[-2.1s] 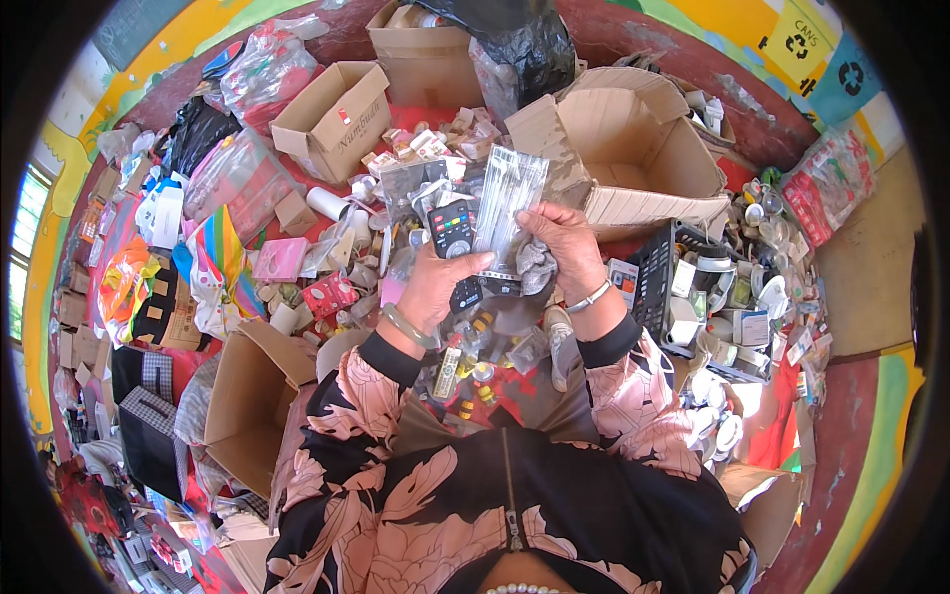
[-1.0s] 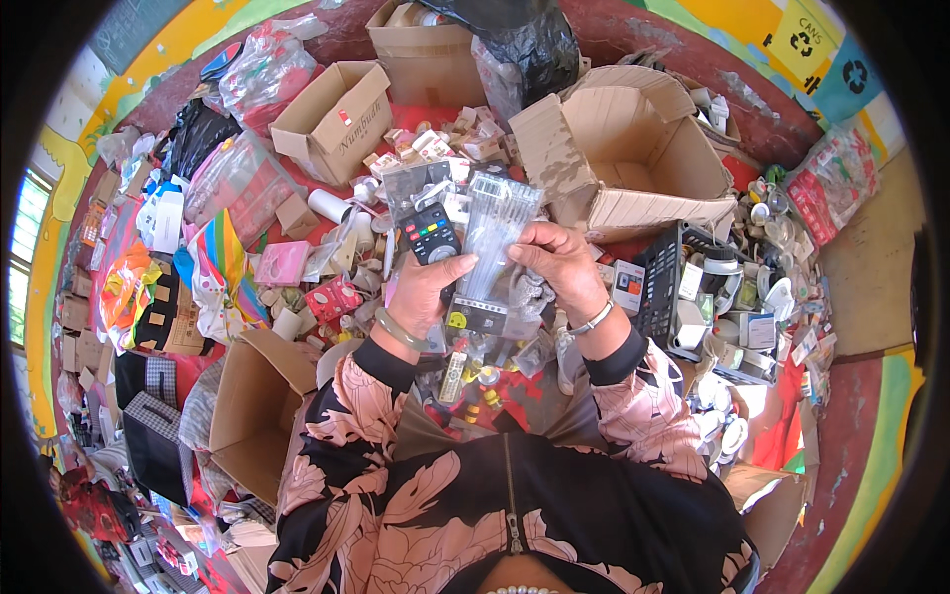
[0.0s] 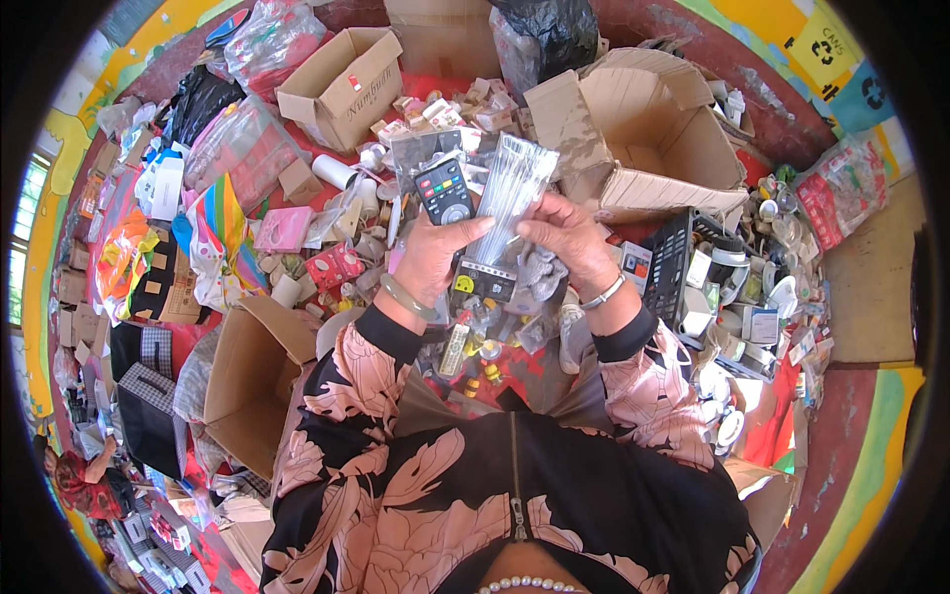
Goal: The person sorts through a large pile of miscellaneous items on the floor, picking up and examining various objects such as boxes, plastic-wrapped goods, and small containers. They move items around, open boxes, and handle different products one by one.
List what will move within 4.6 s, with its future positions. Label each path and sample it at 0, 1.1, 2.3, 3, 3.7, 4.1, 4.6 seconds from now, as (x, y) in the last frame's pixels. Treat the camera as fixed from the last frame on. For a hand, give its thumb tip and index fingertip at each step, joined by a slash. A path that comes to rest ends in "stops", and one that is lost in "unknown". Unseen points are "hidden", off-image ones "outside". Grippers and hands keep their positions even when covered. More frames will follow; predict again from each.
black remote control: (448, 208) (465, 213) (463, 244) (460, 373) (270, 500) (245, 582) (245, 555)
gray cloth: (540, 273) (537, 278) (749, 349) (410, 363) (375, 363) (358, 389) (328, 436)
large cardboard box with round lids: (246, 532) (246, 532) (246, 532) (246, 532) (246, 532) (314, 571) (316, 551)
left hand: (490, 222)/(487, 197) (494, 227)/(491, 209) (448, 190)/(485, 207) (415, 321)/(455, 312) (226, 499)/(257, 469) (256, 587)/(249, 589) (254, 565)/(248, 562)
right hand: (519, 226)/(519, 222) (515, 223)/(522, 233) (758, 317)/(762, 312) (426, 377)/(410, 338) (346, 299)/(331, 296) (301, 337)/(307, 347) (270, 415)/(296, 425)

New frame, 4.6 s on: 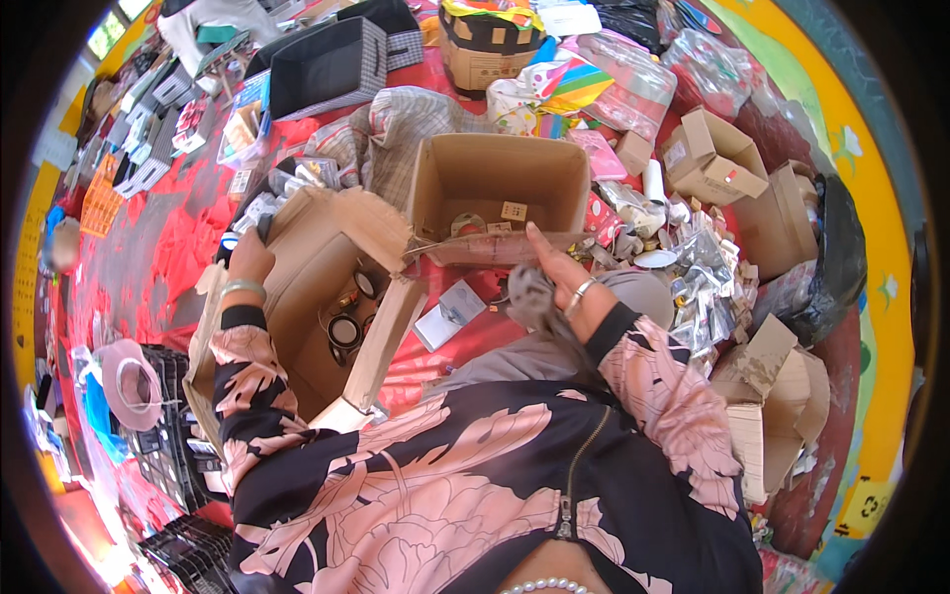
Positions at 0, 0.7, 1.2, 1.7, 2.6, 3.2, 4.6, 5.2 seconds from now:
black remote control: (263, 229) (267, 249) outside outside (488, 266) (399, 107) (333, 258) (408, 316)
gray cloth: (531, 297) (653, 279) (676, 325) (673, 337) (671, 328) (674, 330) (684, 323) (641, 294)
large cardboard box with round lids: (312, 312) (338, 319) (367, 151) (436, 100) (467, 127) (448, 75) (423, 96) (423, 96)
cardboard box with small wooden blocks: (499, 198) (581, 196) (645, 225) (648, 227) (640, 217) (641, 218) (615, 223) (572, 201)
left hand: (256, 245)/(253, 234) (266, 255)/(259, 238) (266, 5)/outside outside (502, 272)/(494, 261) (423, 111)/(412, 108) (336, 258)/(336, 261) (414, 302)/(416, 304)
right hand: (530, 229)/(515, 257) (676, 241)/(669, 232) (710, 293)/(702, 283) (706, 301)/(698, 291) (702, 291)/(693, 282) (703, 293)/(693, 285) (709, 285)/(696, 277) (658, 243)/(651, 234)

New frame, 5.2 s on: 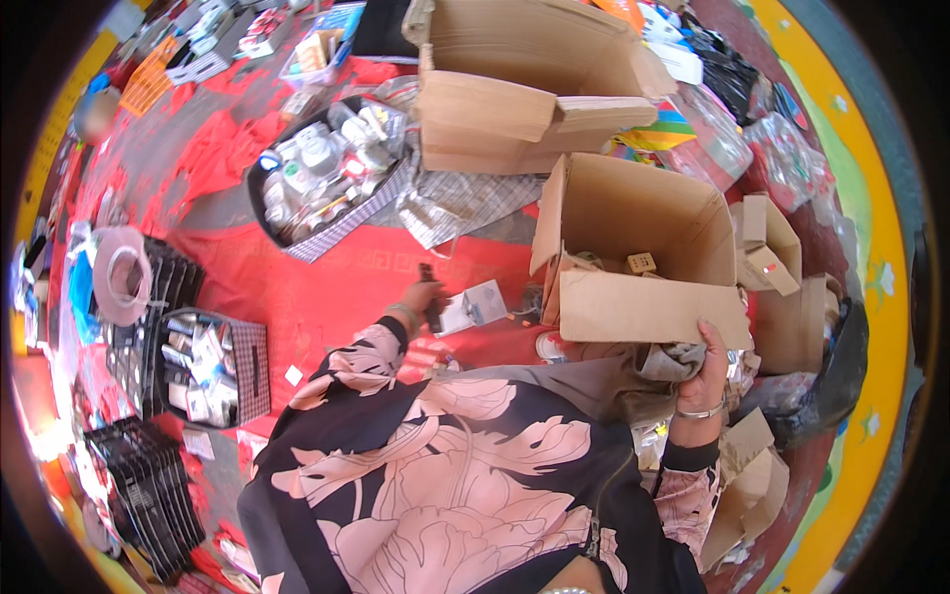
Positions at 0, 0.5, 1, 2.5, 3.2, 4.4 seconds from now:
black remote control: (430, 296) (426, 312) (479, 287) (214, 209) (712, 250) (696, 449)
gray cloth: (668, 361) (658, 337) (683, 359) (538, 351) (667, 496) (636, 485)
cardboard box with small wooden blocks: (638, 249) (595, 237) (651, 253) (472, 257) (541, 329) (541, 329)
small white carton: (473, 307) (473, 307) (491, 303) (276, 178) (728, 293) (701, 394)
left hand: (441, 283)/(442, 285) (421, 324)/(423, 317) (475, 299)/(473, 287) (229, 188)/(231, 179) (727, 260)/(727, 257) (680, 378)/(699, 354)
right hand: (702, 321)/(696, 308) (687, 294)/(682, 281) (718, 322)/(714, 311) (539, 298)/(528, 305) (712, 482)/(698, 467) (679, 473)/(664, 468)

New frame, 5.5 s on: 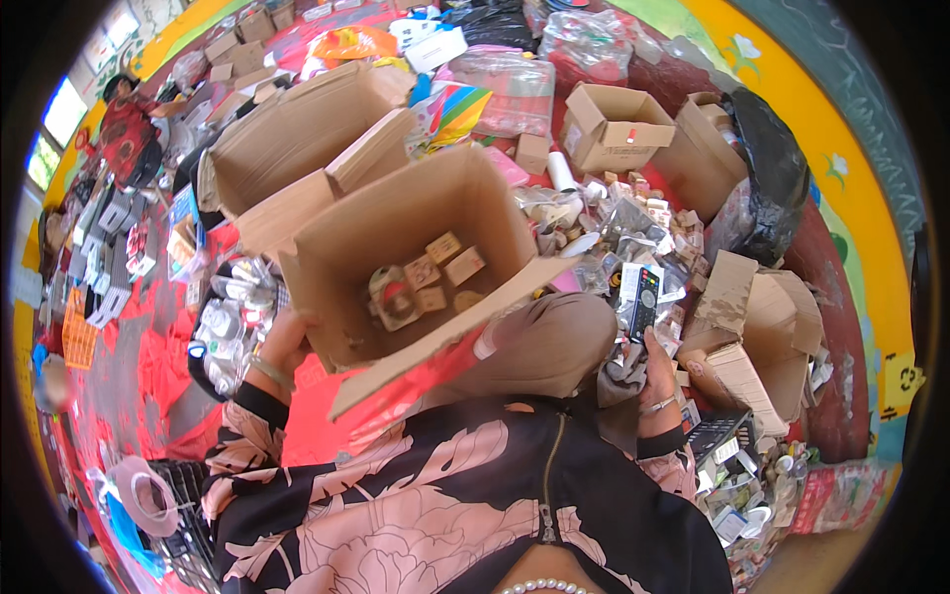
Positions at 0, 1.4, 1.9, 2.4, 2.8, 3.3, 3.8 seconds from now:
black remote control: (643, 304) (649, 305) (541, 173) (430, 167) (345, 89) (376, 119) (371, 123)
gray cloth: (620, 374) (627, 390) (561, 316) (478, 231) (374, 162) (392, 178) (376, 160)
large cardboard box with round lids: (304, 148) (304, 148) (301, 169) (348, 147) (339, 157) (366, 181) (366, 181)
cardboard box with small wooden blocks: (416, 275) (516, 117) stops
left hand: (320, 317)/(328, 302) (388, 344)/(392, 348) (257, 244)/(250, 247) (328, 165)/(313, 166) (329, 212)/(320, 207) (245, 206)/(255, 209) (285, 179)/(275, 181)
right hand: (652, 327)/(634, 336) (647, 334)/(639, 342) (562, 218)/(552, 212) (455, 190)/(454, 196) (355, 114)/(361, 116) (382, 138)/(391, 133) (374, 143)/(381, 138)

